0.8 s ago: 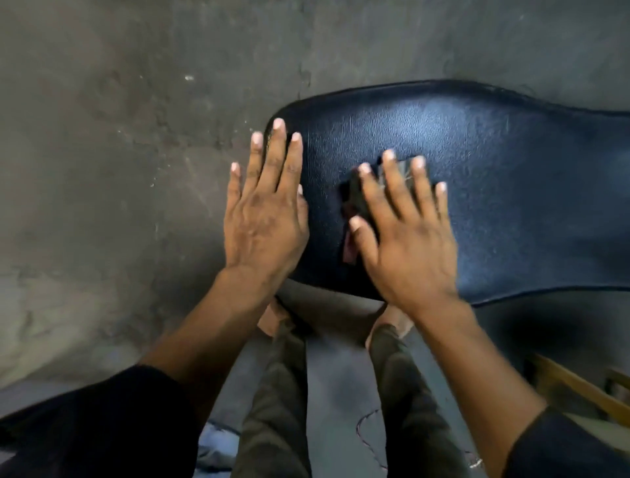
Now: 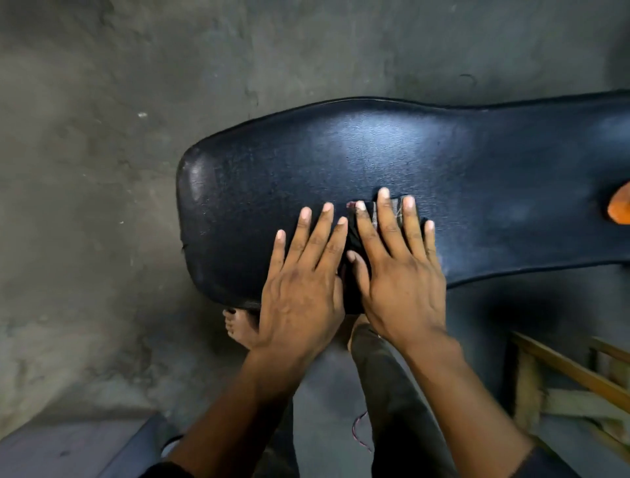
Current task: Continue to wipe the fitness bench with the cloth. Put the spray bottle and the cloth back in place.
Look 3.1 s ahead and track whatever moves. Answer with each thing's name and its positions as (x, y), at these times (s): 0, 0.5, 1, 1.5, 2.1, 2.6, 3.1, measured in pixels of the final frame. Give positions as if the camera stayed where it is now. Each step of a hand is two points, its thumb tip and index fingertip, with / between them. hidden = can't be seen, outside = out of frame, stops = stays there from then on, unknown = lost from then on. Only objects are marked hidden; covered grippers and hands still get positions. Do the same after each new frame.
dark cleaning cloth: (374, 225) (445, 238) (545, 283) outside outside outside outside
spray bottle with blue nozzle: (621, 205) (621, 205) (621, 205) (621, 205) (620, 197) outside outside
left hand: (330, 270)/(337, 216) (415, 268)/(414, 212) (504, 266)/(505, 195) outside outside outside outside
right hand: (355, 249)/(365, 202) (447, 256)/(422, 212) (563, 314)/(532, 252) outside outside outside outside

